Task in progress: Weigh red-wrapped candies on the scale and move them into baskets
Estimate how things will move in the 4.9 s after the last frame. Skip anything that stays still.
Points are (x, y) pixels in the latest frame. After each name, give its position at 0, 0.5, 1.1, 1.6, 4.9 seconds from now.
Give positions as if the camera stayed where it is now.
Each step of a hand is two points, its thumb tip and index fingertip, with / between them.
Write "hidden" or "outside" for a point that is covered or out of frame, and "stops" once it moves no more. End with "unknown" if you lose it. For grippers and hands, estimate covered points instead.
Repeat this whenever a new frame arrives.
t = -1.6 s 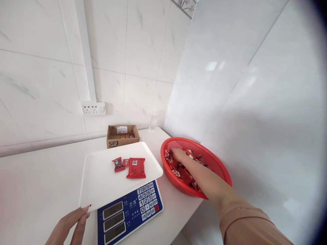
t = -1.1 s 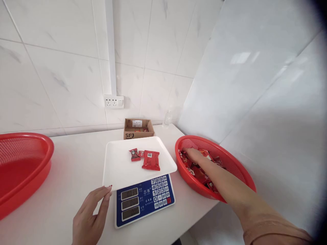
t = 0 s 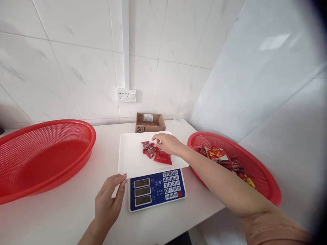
small red candy with white lettering: (150, 152) (146, 162) stops
red candy with gold print: hidden hidden (172, 136) (155, 155) (155, 155)
shiny red candy: hidden (154, 156) (160, 133) (168, 127) (233, 154)
left hand: (124, 182)/(127, 178) (123, 182)/(127, 178) (123, 183)/(127, 180) (122, 181)/(125, 177) (121, 178)/(122, 172)
right hand: (155, 144)/(152, 141) (153, 154)/(150, 154) (165, 137)/(164, 133) (170, 135)/(172, 130) (224, 152)/(226, 145)

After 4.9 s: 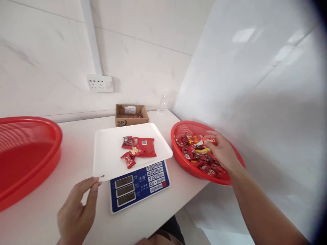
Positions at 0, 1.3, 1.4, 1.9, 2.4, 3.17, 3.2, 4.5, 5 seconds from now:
red candy with gold print: (136, 151) (132, 154) (146, 149) (185, 153) (169, 155) (134, 161) stops
red plastic mesh basket: (21, 158) (21, 158) (21, 158) (21, 158) (21, 158) (21, 158) (21, 158) outside (12, 158)
left hand: (93, 185)/(94, 178) (93, 188)/(98, 183) (93, 187)/(98, 182) (94, 187)/(98, 183) (94, 187)/(98, 183) (92, 185)/(95, 180) (92, 184)/(95, 178) (90, 157)/(84, 148) (103, 154)/(99, 144)
right hand: (202, 139)/(204, 132) (141, 150)/(133, 152) (145, 147)/(141, 146) (187, 142)/(188, 145) (168, 149)/(168, 146) (169, 152)/(168, 141) (173, 153)/(172, 141) (181, 161)/(177, 152) (181, 161)/(178, 152)

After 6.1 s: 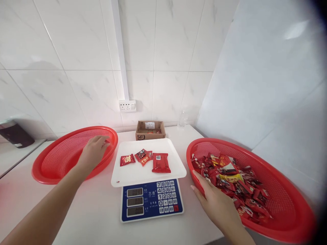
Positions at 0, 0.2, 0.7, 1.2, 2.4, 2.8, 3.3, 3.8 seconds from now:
large red snack packet: (161, 163) (161, 163) (161, 163) (161, 163) (161, 163) (161, 163) (162, 164) (133, 143)
red and black candy: (141, 155) (141, 155) (141, 155) (144, 155) (78, 164) stops
small orange-red candy: (146, 159) (146, 159) (146, 159) (146, 159) (149, 156) (122, 154) (79, 150) (79, 150)
small red candy with white lettering: (107, 142) (105, 142) (99, 144) (91, 147) stops
red candy with gold print: (127, 160) (127, 160) (110, 140) hidden (108, 149) stops
left hand: (108, 142)/(109, 138) (113, 147)/(114, 142) (112, 143)/(113, 136) (147, 161)/(151, 154) (147, 157)/(153, 158) (106, 135)/(107, 132) (167, 176)/(166, 157) (131, 144)/(134, 141)

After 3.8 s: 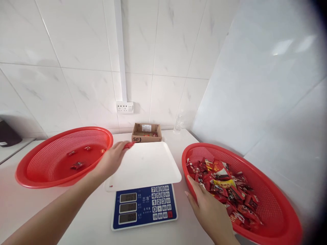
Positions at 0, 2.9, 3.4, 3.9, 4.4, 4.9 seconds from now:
large red snack packet: (129, 145) (92, 161) stops
red candy with dark center: hidden hidden hidden (205, 149) (180, 144) (129, 159)
orange candy with yellow lettering: hidden hidden hidden hidden (184, 144) (148, 153)
right hand: (190, 190)/(188, 178) (190, 160)/(191, 157) (193, 156)/(194, 154) (202, 150)/(202, 151) (179, 145)/(178, 145) (143, 157)/(144, 152)

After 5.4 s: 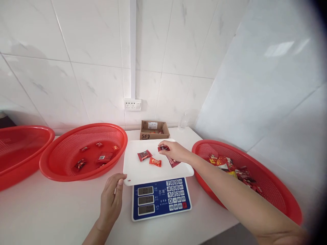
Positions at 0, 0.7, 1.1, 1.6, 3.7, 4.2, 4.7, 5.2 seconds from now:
red candy with dark center: (145, 155) (145, 155) (145, 155) (143, 156) (150, 160) stops
orange candy with yellow lettering: (155, 162) (155, 162) (155, 162) (154, 170) (159, 172) stops
maroon packet with white lettering: (174, 162) (174, 162) (175, 155) (172, 157) stops
red patterned square packet: hidden hidden hidden hidden (207, 149) (159, 162) stops
left hand: (121, 181)/(126, 177) (121, 181)/(126, 177) (121, 181)/(126, 177) (113, 176)/(114, 167) unknown
right hand: (160, 151)/(158, 148) (162, 151)/(159, 147) (157, 168)/(152, 158) (146, 170)/(141, 155) (209, 150)/(204, 146) (165, 163)/(158, 162) (183, 164)/(179, 160) (203, 174)/(199, 168)

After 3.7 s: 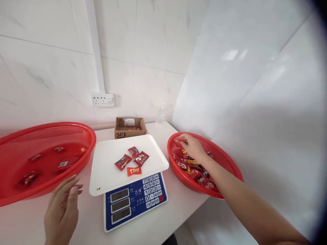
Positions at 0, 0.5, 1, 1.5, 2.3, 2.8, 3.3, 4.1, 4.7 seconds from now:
red patterned square packet: (180, 142) (133, 162) (135, 160) stops
red packet with white label: hidden hidden hidden hidden hidden (184, 159) (173, 162) (148, 168) (148, 168)
right hand: (181, 143)/(177, 139) (139, 163)/(132, 163) (156, 161)/(153, 157) (175, 167)/(172, 161) (184, 162)/(180, 158) (180, 159)/(180, 160) unknown

